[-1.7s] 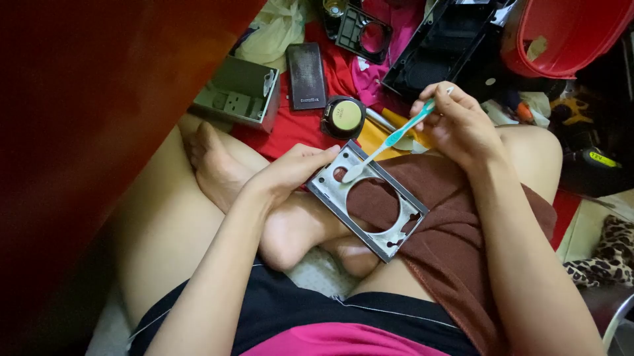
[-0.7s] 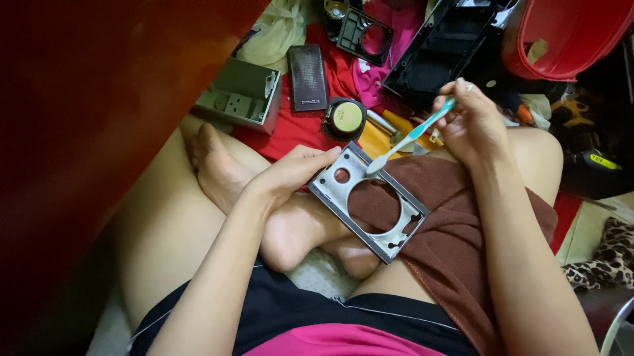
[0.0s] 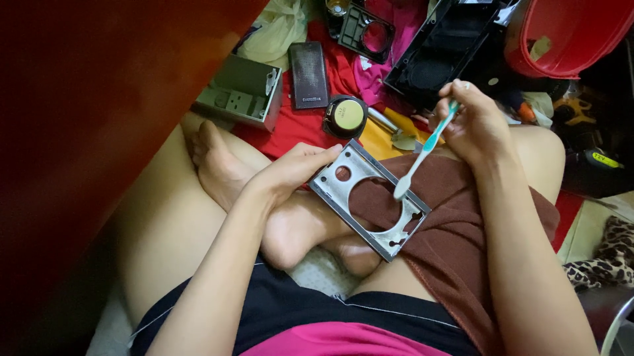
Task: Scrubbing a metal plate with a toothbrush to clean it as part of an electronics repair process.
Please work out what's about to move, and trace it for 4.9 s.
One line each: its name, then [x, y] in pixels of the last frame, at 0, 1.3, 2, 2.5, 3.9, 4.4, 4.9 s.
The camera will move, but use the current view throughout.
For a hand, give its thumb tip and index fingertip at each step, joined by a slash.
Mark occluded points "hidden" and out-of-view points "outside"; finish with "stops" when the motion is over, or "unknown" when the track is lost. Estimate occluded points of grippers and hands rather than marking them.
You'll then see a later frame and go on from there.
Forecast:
rectangular metal plate with round cutouts: [369, 200] [281, 129] [285, 122] [298, 124] [381, 215] [379, 202] [383, 198]
teal and white toothbrush: [430, 144] [430, 127] [432, 130] [432, 129] [417, 140] [421, 150] [408, 131]
left hand: [343, 147]/[344, 167] [298, 106]/[279, 106] [292, 86]/[275, 59] [314, 83]/[297, 79] [373, 166]/[369, 180] [365, 155]/[365, 163] [348, 154]/[353, 167]
right hand: [455, 77]/[442, 85] [489, 86]/[471, 91] [488, 94]/[470, 97] [489, 94]/[473, 97] [467, 90]/[449, 94] [460, 91]/[444, 98] [456, 84]/[439, 91]

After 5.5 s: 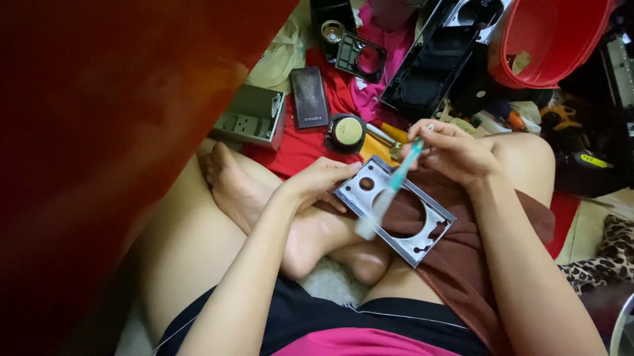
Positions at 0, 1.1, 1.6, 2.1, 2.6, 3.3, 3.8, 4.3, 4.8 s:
teal and white toothbrush: [395, 181] [394, 174] [386, 168] [393, 179] [388, 168] [391, 165] [389, 169] [391, 171] [385, 160]
right hand: [426, 129]/[409, 134] [421, 124]/[410, 131] [418, 121]/[408, 126] [416, 127]/[406, 135] [421, 119]/[410, 128] [425, 116]/[416, 123] [421, 118]/[412, 127] [417, 122]/[409, 130] [420, 113]/[412, 123]

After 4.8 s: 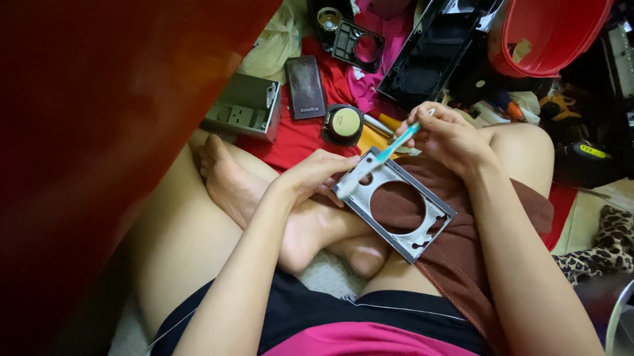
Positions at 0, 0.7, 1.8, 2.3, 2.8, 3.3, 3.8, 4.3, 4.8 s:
teal and white toothbrush: [384, 154] [411, 141] [430, 146] [421, 135] [423, 140] [425, 140] [459, 156] [446, 175] [450, 164]
right hand: [420, 106]/[412, 116] [446, 94]/[441, 100] [455, 90]/[442, 96] [458, 88]/[445, 94] [454, 87]/[441, 93] [457, 87]/[443, 94] [474, 95]/[461, 102] [450, 114]/[437, 119] [450, 99]/[433, 96]

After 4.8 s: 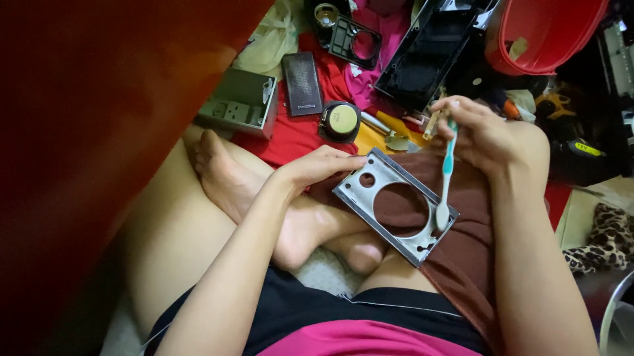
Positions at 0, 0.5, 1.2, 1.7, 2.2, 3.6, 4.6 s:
teal and white toothbrush: [448, 165] [443, 172] [424, 189] [425, 190] [424, 189] [399, 150] [414, 140]
right hand: [450, 99]/[433, 96] [445, 105]/[426, 101] [437, 129]/[417, 130] [434, 128]/[416, 133] [436, 127]/[419, 131] [441, 108]/[431, 113] [454, 98]/[451, 103]

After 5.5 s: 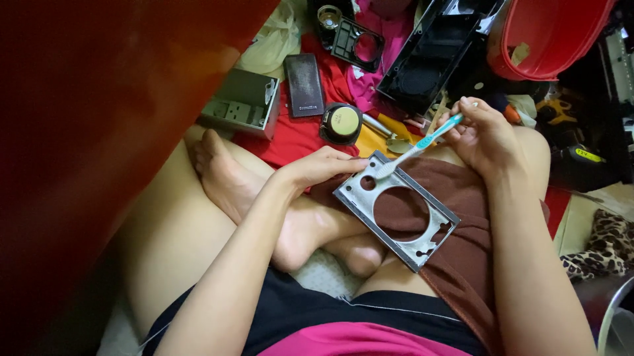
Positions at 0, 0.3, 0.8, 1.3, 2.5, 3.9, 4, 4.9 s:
teal and white toothbrush: [424, 141] [428, 142] [429, 134] [422, 136] [427, 131] [406, 146] [405, 155] [410, 145]
right hand: [461, 97]/[462, 104] [469, 99]/[463, 104] [479, 95]/[470, 103] [468, 98]/[460, 105] [478, 94]/[469, 103] [447, 102]/[440, 109] [441, 105]/[435, 113] [451, 98]/[441, 108]

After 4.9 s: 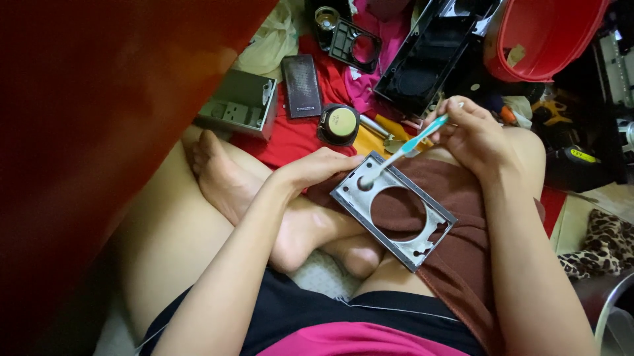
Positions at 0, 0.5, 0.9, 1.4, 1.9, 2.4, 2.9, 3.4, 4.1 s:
teal and white toothbrush: [409, 145] [414, 147] [433, 134] [426, 145] [412, 149] [417, 141] stops
right hand: [450, 98]/[440, 108] [452, 95]/[446, 104] [479, 90]/[469, 102] [465, 96]/[459, 105] [456, 98]/[447, 110] [465, 96]/[455, 106] [458, 91]/[448, 102] stops

